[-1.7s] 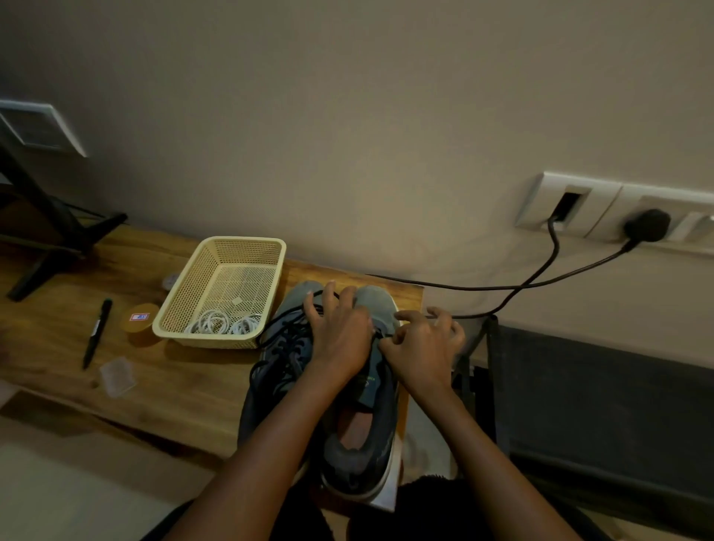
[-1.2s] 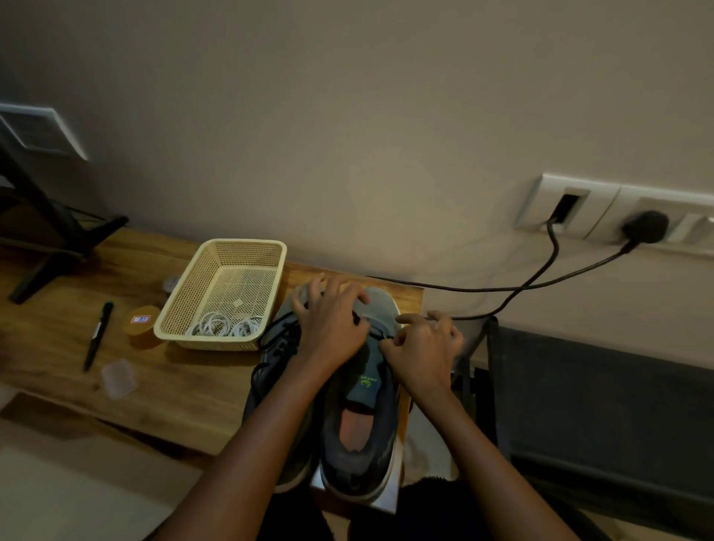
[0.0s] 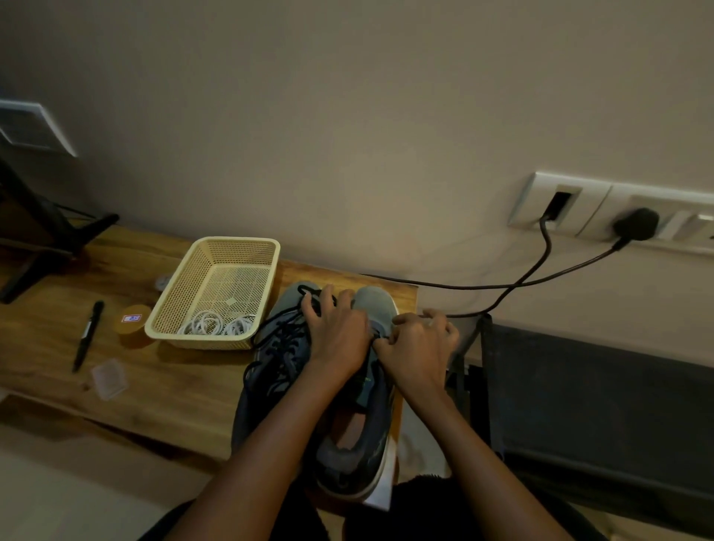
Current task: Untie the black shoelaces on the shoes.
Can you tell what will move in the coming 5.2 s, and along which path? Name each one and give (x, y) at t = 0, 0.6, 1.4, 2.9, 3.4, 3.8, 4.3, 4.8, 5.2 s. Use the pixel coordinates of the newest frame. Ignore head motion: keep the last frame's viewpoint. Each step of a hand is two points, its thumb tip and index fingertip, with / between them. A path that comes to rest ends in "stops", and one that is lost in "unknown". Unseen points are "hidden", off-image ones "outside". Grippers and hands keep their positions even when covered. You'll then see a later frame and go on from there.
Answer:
black shoelace: (284, 316) (284, 313) (284, 313) (283, 312) (359, 322) (287, 308) (318, 295) (298, 302) (298, 301)
left hand: (369, 320)/(366, 321) (371, 328)/(372, 315) (371, 330)/(372, 317) (364, 325)/(367, 311) (341, 302)/(340, 298) (368, 334)/(370, 320) (362, 318)/(362, 323) (372, 331)/(372, 325) (375, 327)/(373, 319)
right hand: (381, 330)/(391, 327) (381, 331)/(385, 332) (380, 331)/(386, 333) (383, 335)/(386, 341) (386, 336)/(389, 343) (385, 336)/(386, 340) (391, 339)/(392, 347) (389, 340)/(389, 345) (391, 340)/(394, 340)

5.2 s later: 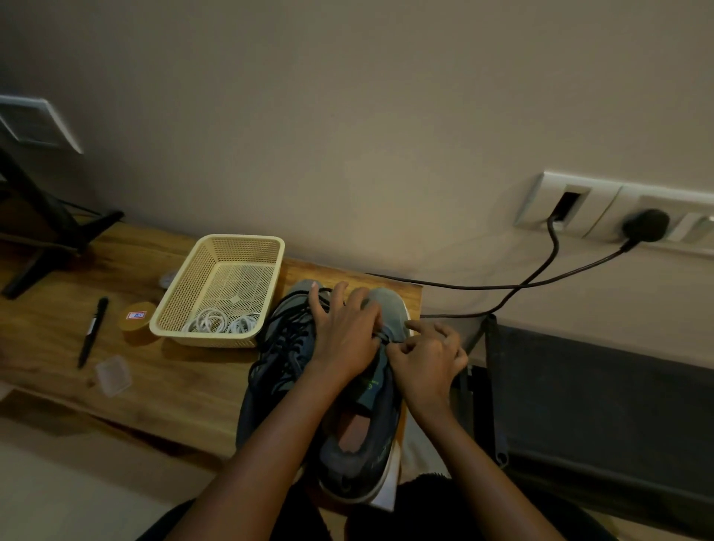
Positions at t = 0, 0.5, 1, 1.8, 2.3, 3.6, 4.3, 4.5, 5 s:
black shoelace: (303, 299) (325, 294) (355, 315) (376, 335) (328, 303) (375, 316) (395, 309) (373, 326) (387, 317)
left hand: (380, 326)/(378, 318) (359, 317)/(368, 321) (383, 250)/(388, 244) (365, 328)/(358, 329) (357, 332)/(348, 331) (358, 322)/(349, 323) stops
right hand: (396, 339)/(399, 339) (399, 339)/(404, 336) (375, 271)/(373, 266) (413, 303)/(402, 307) (376, 325)/(378, 328) (375, 318)/(377, 309) (410, 292)/(408, 292) (383, 310)/(387, 289) (404, 309)/(405, 308)

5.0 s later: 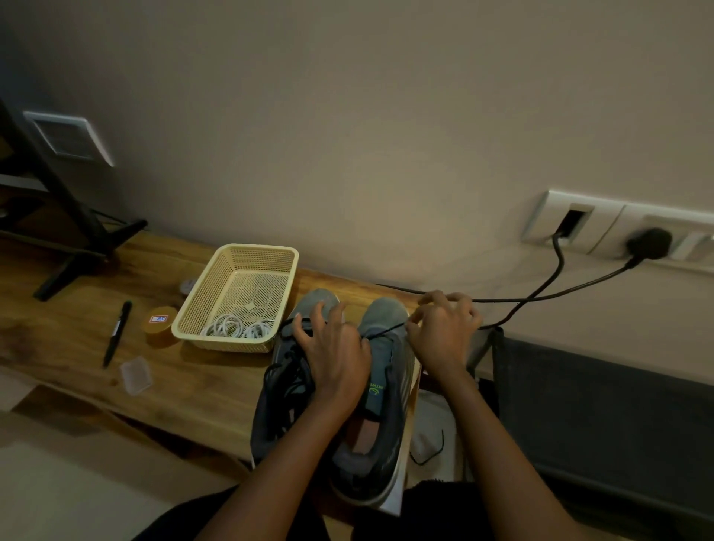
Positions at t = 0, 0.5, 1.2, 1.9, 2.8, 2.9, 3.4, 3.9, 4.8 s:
black shoelace: (396, 327) (383, 334) (382, 338) (384, 337) (411, 341) (409, 340) (398, 337) (382, 340) (381, 340)
right hand: (413, 320)/(413, 319) (392, 336)/(391, 336) (397, 323)/(397, 323) (401, 322)/(403, 322) (435, 331)/(442, 332) (428, 332)/(431, 330) (413, 327)/(420, 326) (386, 332)/(383, 331) (392, 327)/(397, 326)

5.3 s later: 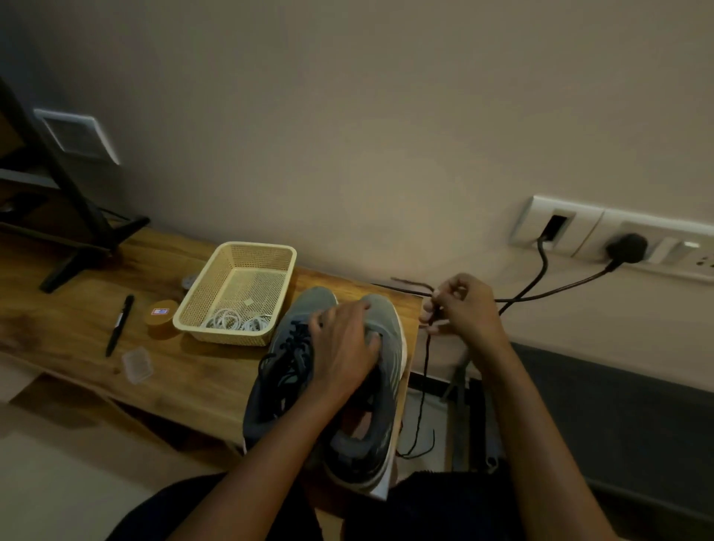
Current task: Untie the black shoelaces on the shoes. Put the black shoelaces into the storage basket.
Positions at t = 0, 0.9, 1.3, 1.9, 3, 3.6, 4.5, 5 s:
black shoelace: (427, 346) (589, 367) (461, 259) (383, 409) (324, 373) (350, 407) (356, 419) (364, 401)
left hand: (378, 327)/(370, 297) (710, 158)/(713, 145) (169, 0)/outside (129, 209)/(147, 189) (277, 368)/(293, 345) (313, 363)/(314, 354) (262, 379)/(252, 359) (287, 398)/(276, 374)
right hand: (441, 290)/(436, 295) (625, 321)/(609, 215) (589, 360)/(515, 349) (528, 329)/(490, 305) (347, 399)/(358, 388) (366, 423)/(378, 404) (311, 385)/(355, 391) (355, 343)/(344, 336)

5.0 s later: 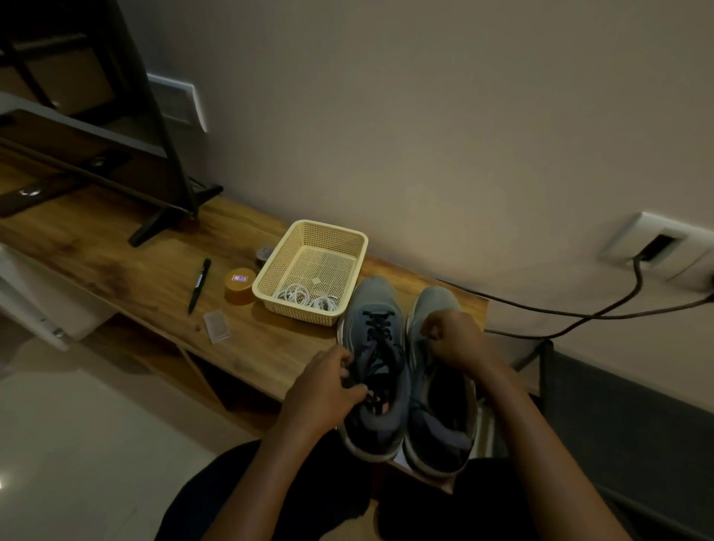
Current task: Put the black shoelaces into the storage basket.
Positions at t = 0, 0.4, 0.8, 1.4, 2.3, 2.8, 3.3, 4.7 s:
black shoelace: (377, 346) (374, 348) (370, 339) (380, 339) (383, 332) (379, 338) (379, 331) (377, 332)
left hand: (366, 379)/(355, 354) (332, 312)/(337, 302) (283, 295)/(286, 274) (269, 330)/(288, 307) (385, 337)/(381, 335) (375, 353)/(385, 325) (365, 322)/(360, 325) (357, 320)/(353, 318)
right hand: (434, 336)/(421, 328) (399, 339)/(396, 321) (415, 315)/(421, 310) (554, 253)/(545, 247) (391, 350)/(402, 358) stops

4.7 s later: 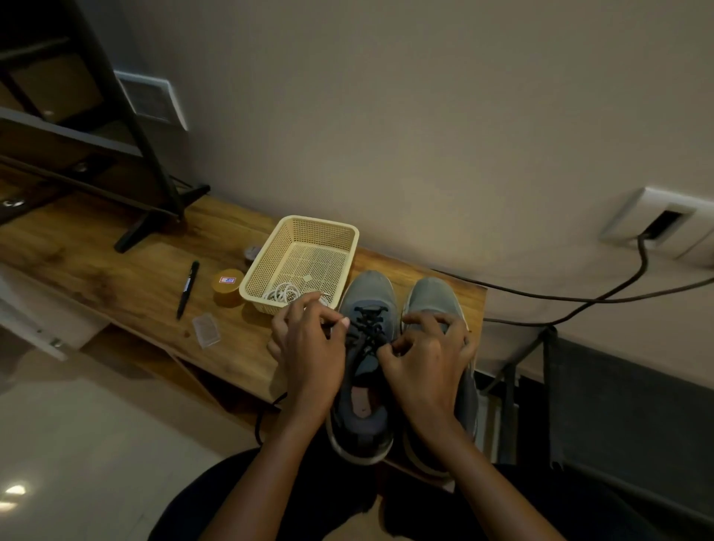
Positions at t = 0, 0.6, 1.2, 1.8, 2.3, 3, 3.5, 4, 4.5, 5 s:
left hand: (346, 318)/(341, 316) (356, 324)/(350, 327) (363, 330)/(357, 333) (379, 343)/(376, 342) (361, 336)/(361, 318) (316, 312)/(319, 317) (370, 354)/(351, 340) (361, 346)/(349, 355) (369, 358)/(352, 349) (364, 344)/(356, 352)
right hand: (388, 346)/(392, 355) (386, 345)/(391, 355) (386, 345)/(390, 353) (386, 341)/(392, 352) (389, 341)/(393, 352) (394, 340)/(396, 349) (375, 331)/(374, 320) (372, 335)/(372, 332) (377, 346)/(375, 332) (366, 363)/(371, 351)

